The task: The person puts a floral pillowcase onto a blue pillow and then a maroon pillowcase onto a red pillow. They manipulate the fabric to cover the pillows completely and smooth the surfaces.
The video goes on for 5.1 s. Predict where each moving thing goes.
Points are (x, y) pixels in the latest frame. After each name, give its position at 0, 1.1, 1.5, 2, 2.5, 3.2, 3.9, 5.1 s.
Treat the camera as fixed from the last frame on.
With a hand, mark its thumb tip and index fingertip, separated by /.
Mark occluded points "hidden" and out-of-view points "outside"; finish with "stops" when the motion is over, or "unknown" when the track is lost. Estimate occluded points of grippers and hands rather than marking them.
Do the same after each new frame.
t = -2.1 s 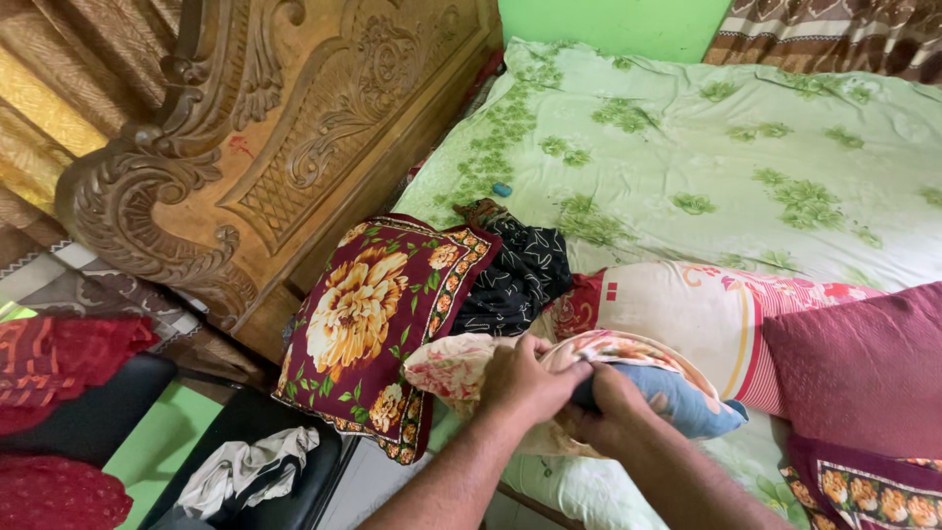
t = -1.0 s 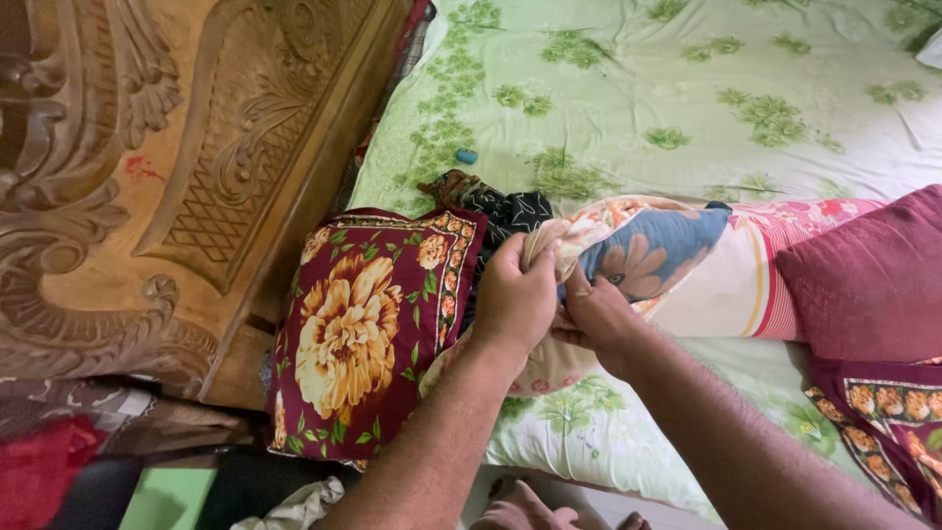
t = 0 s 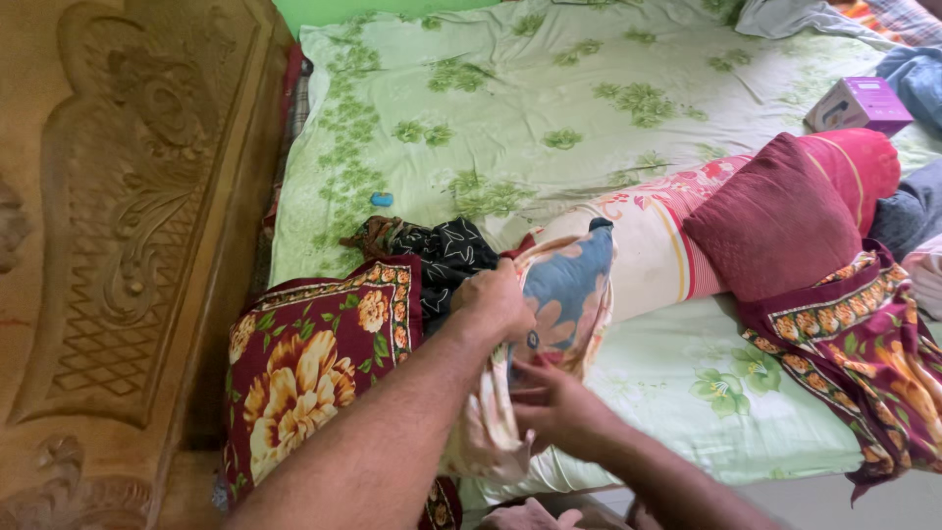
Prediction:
blue pillow: (565, 300) (637, 333) (619, 386) (632, 417) (641, 434) (655, 471) (662, 502) (644, 497)
cream floral pillowcase: (495, 400) (603, 449) (565, 442) (580, 450) (585, 446) (594, 427) (616, 395) (608, 410)
left hand: (536, 313)/(507, 273) (642, 391)/(597, 352) (541, 368)/(543, 335) (563, 299)/(564, 274) (573, 273)/(572, 273) (589, 252)/(616, 260) (618, 323)/(542, 269) (631, 376)/(558, 361)
right hand: (511, 418)/(510, 361) (623, 279)/(661, 251) (613, 311)/(646, 276) (622, 352)/(646, 302) (627, 376)/(644, 314) (593, 367)/(625, 310) (636, 275)/(602, 277) (690, 354)/(682, 364)

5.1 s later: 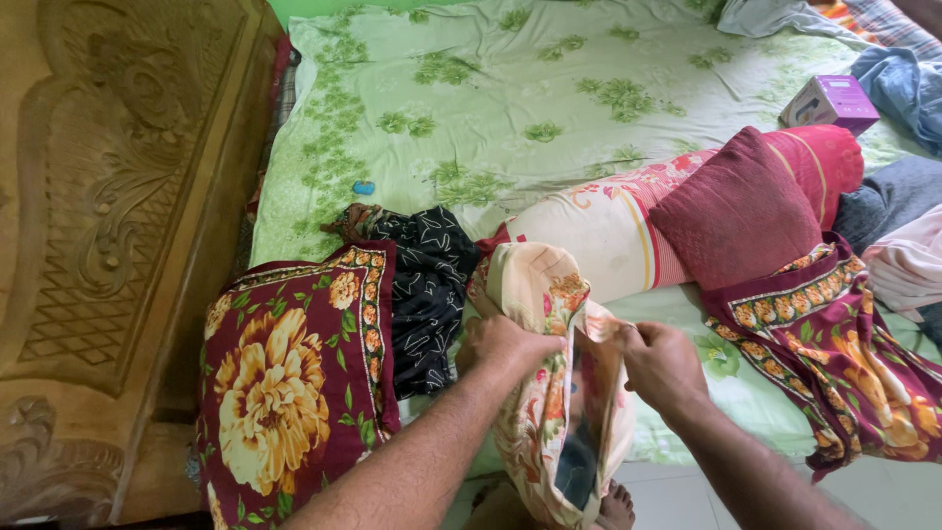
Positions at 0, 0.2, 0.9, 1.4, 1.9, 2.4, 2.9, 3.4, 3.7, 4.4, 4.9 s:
cream floral pillowcase: (548, 383) (558, 382) (672, 335) (672, 343) (627, 342) (625, 314) (624, 199) (589, 182) (582, 191) (573, 188) (570, 188)
left hand: (565, 348)/(503, 337) (576, 345)/(512, 337) (642, 323)/(609, 324) (619, 323)/(581, 227) (572, 360)/(559, 313) (566, 299)/(560, 268) (563, 133)/(511, 132) (574, 234)/(555, 156) (577, 226)/(552, 156) (560, 201)/(533, 143) (556, 188)/(528, 133)
right hand: (625, 329)/(621, 340) (598, 307)/(600, 317) (697, 348)/(727, 303) (719, 331)/(711, 309) (704, 330)/(761, 267) (727, 309)/(720, 303) (693, 141)/(711, 146) (620, 234)/(624, 163) (598, 231)/(613, 163) (572, 206)/(590, 145) (572, 202)/(584, 147)

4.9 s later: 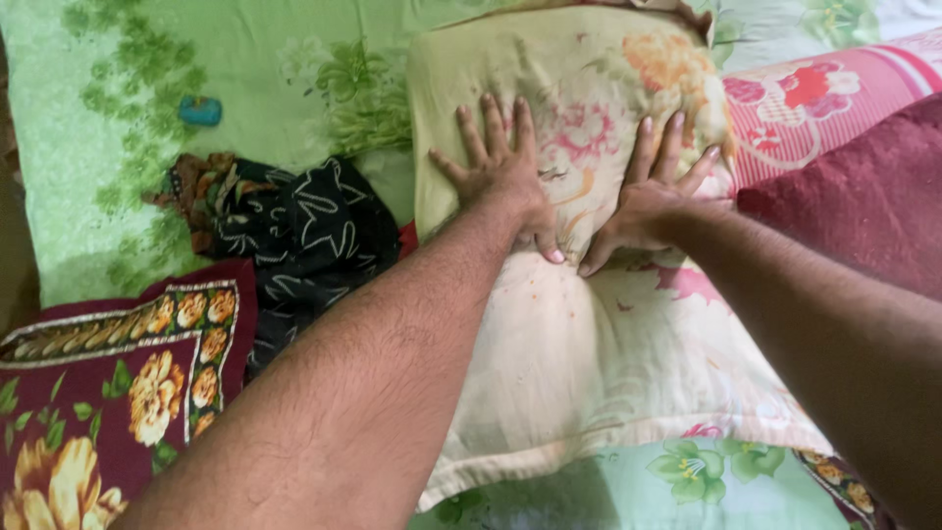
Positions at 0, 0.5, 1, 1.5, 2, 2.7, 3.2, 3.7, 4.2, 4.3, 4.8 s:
cream floral pillowcase: (589, 250) (610, 286) (605, 345) outside outside hidden hidden hidden hidden hidden hidden
left hand: (556, 256)/(513, 99) (561, 276)/(431, 212) (521, 410)/(507, 386) outside outside outside unknown
right hand: (587, 277)/(643, 133) (617, 258)/(691, 114) (712, 363)/(739, 362) outside outside outside unknown

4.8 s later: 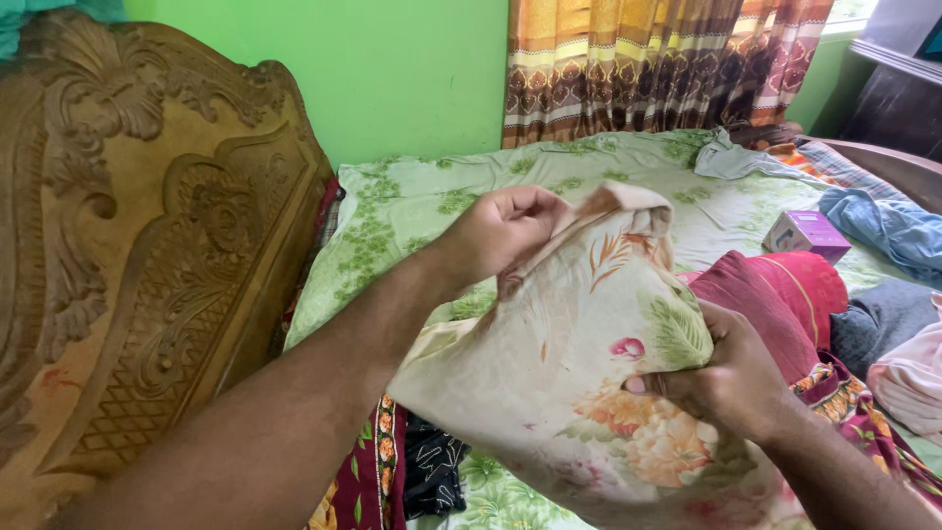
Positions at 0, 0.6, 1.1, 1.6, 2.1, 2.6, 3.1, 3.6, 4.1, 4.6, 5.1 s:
cream floral pillowcase: (596, 383) (574, 379) (575, 392) (446, 438) (328, 480) (307, 472) (286, 473) (359, 380) stops
left hand: (564, 222)/(570, 224) (361, 341)/(327, 325) (441, 404)/(446, 388) (350, 413)/(343, 440) (220, 401)/(201, 433) (264, 478)/(235, 414) (280, 487)/(272, 420) (422, 483)/(406, 407) outside/(648, 453) outside/(805, 487) (845, 487)/(803, 421)
right hand: (629, 382)/(643, 346) (601, 386)/(603, 329) (636, 305)/(617, 291) (497, 317)/(483, 331) (361, 365)/(365, 373) (311, 426)/(349, 367) (324, 454)/(334, 410) (459, 440)/(483, 416) (715, 496)/(710, 476) (873, 527)/(850, 511) (882, 452)/(860, 446)

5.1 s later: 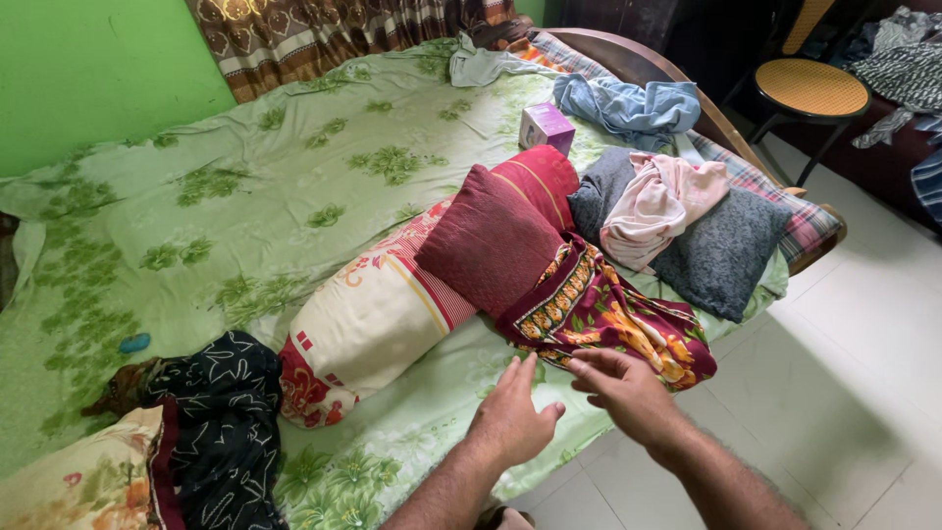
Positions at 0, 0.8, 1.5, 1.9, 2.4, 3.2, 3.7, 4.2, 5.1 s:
dark red pillow: (489, 243) (489, 243) (489, 243) (489, 243) (464, 234) (480, 225) (499, 239) (503, 257) (376, 272)
maroon floral pillowcase: (611, 317) (611, 317) (611, 317) (592, 306) (582, 304) (593, 317) (595, 322) (631, 360) (544, 283)
left hand: (557, 410)/(524, 353) (533, 333)/(493, 314) (526, 308)/(490, 301) (508, 292)/(473, 299) (492, 262)/(473, 285) (475, 223)/(462, 244) (501, 234)/(497, 251) (502, 240)/(496, 249) (263, 223)/(277, 223)
right hand: (576, 365)/(570, 357) (560, 293)/(553, 298) (540, 295)/(538, 300) (536, 274)/(537, 258) (542, 279)/(522, 244) (556, 253)/(567, 263) (596, 265)/(582, 260) (602, 303)/(602, 301) (510, 239)/(499, 271)

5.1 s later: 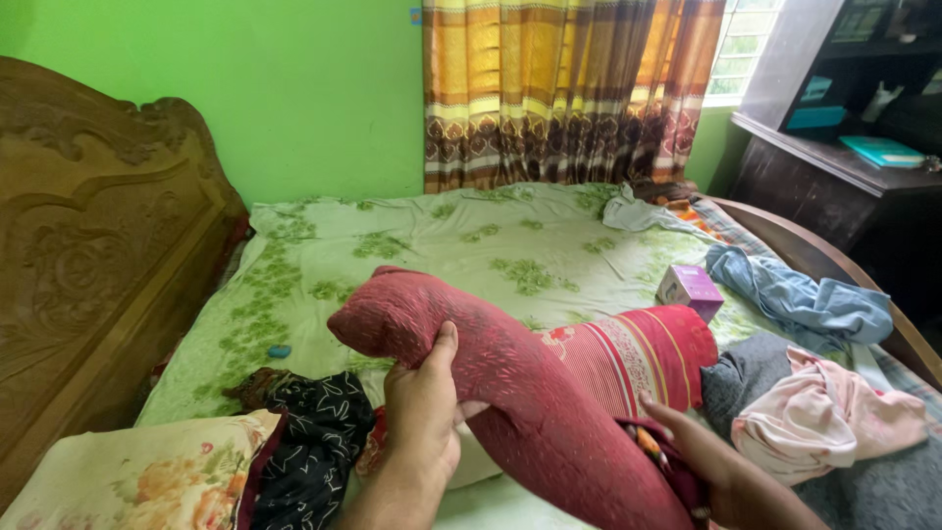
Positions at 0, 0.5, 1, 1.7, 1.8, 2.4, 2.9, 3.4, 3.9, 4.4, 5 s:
dark red pillow: (508, 390) (486, 382) (568, 394) (615, 431) (619, 435) (551, 491) outside stops
maroon floral pillowcase: (662, 456) (651, 383) (635, 282) (593, 333) (592, 339) (598, 382) (558, 446) (574, 401) (535, 395) (506, 391) (460, 404)
left hand: (447, 325)/(453, 325) (370, 330)/(387, 332) (409, 430)/(420, 452) (487, 353)/(462, 308) (493, 359)/(494, 320) (548, 404)/(528, 398) (566, 480)/(547, 458) (517, 446)/(505, 456) (463, 445)/(458, 473) (416, 471)/(415, 476) (369, 507)/(364, 506)
right hand: (647, 404)/(623, 432) (629, 394)/(593, 407) (599, 308)/(602, 302) (598, 409)/(582, 380) (607, 421)/(588, 390) (627, 384)/(617, 367) (586, 467)/(578, 435) (638, 377)/(626, 357) (587, 351)/(577, 335) (574, 331)/(584, 349) (535, 356)/(533, 353)

